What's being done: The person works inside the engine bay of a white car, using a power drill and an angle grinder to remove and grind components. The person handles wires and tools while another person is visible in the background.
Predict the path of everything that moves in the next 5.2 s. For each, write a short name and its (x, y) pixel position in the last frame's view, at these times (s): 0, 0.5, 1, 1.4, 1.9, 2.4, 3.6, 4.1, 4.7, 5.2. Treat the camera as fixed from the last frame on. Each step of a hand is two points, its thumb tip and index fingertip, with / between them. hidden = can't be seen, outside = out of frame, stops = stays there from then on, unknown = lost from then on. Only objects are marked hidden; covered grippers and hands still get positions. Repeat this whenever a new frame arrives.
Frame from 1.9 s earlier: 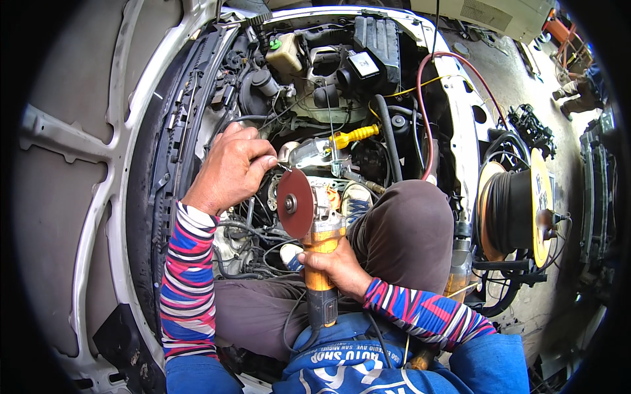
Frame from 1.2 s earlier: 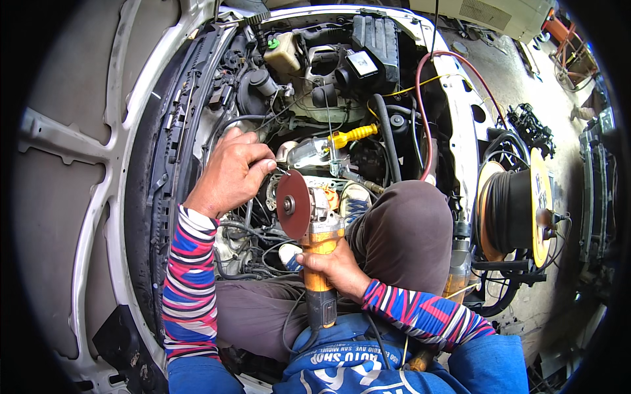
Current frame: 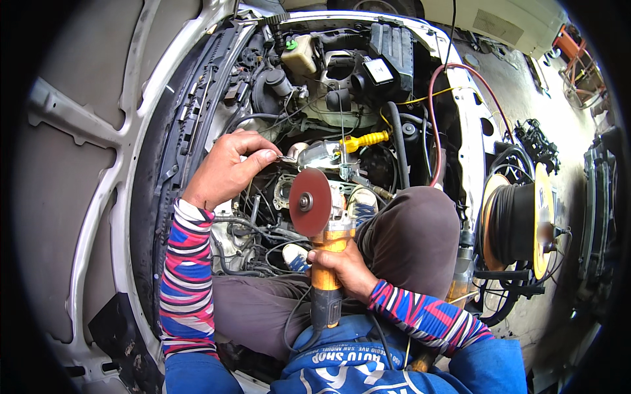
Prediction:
small metal drill bit: (285, 159) (293, 166) (296, 167) (297, 166) (296, 167) (296, 167) (296, 169) (293, 164) (290, 165) (298, 166)
left hand: (273, 155)/(273, 157) (284, 159)/(276, 168) (286, 160)/(277, 169) (288, 158)/(279, 166) (287, 159)/(281, 161) (289, 159)/(278, 169) (288, 162)/(281, 168) (283, 160)/(280, 163) (279, 159)/(275, 160) (288, 158)/(281, 160)

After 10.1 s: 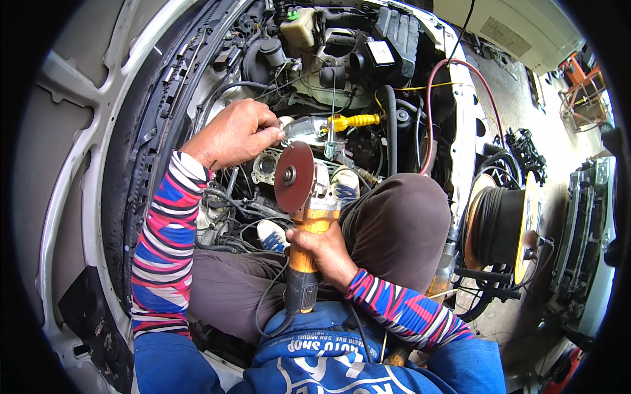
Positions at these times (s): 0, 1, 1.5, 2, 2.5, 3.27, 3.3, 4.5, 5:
small metal drill bit: (287, 141) (265, 126) (258, 139) (275, 142) (284, 139) (282, 141) (281, 141) (284, 141) (286, 138)
left hand: (279, 135)/(269, 135) (254, 123)/(258, 123) (244, 142)/(247, 135) (262, 139)/(261, 136) (268, 135)/(267, 133) (268, 135)/(268, 131) (268, 135)/(268, 131) (273, 135)/(272, 132) (276, 134)/(276, 133)

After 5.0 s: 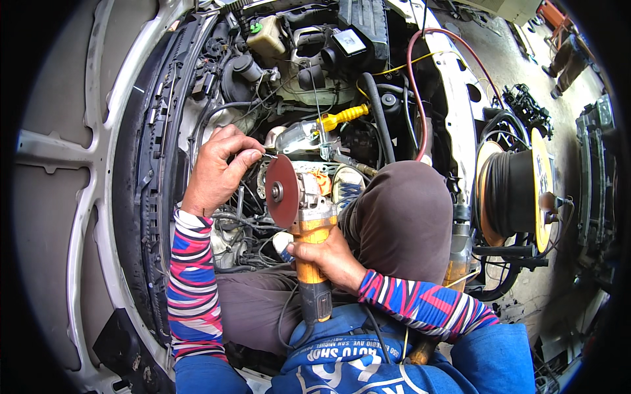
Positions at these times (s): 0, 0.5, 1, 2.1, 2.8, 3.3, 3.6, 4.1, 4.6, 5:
left hand: (257, 153)/(258, 151) (252, 156)/(251, 154) (256, 160)/(255, 156) (258, 163)/(256, 160) (253, 162)/(251, 162) (259, 158)/(253, 162) stops

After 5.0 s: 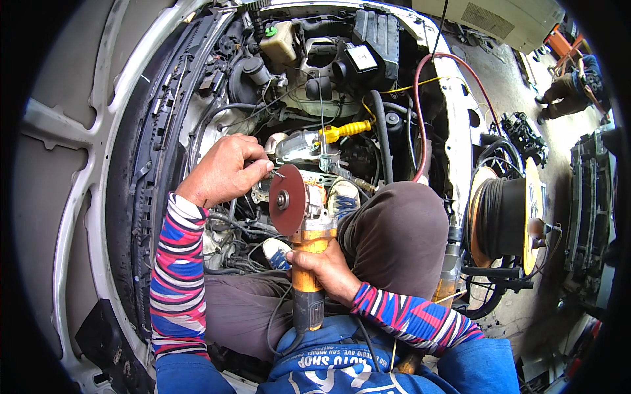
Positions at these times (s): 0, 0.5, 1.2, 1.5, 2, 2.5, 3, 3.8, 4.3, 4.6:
small metal drill bit: (276, 172) (277, 170) (263, 165) (262, 168) (274, 173) (276, 173) (276, 174) (276, 175) (276, 174) (272, 171)
left hand: (267, 166)/(260, 171) (267, 166)/(263, 168) (251, 162)/(252, 163) (251, 166)/(253, 164) (261, 172)/(261, 168) stops

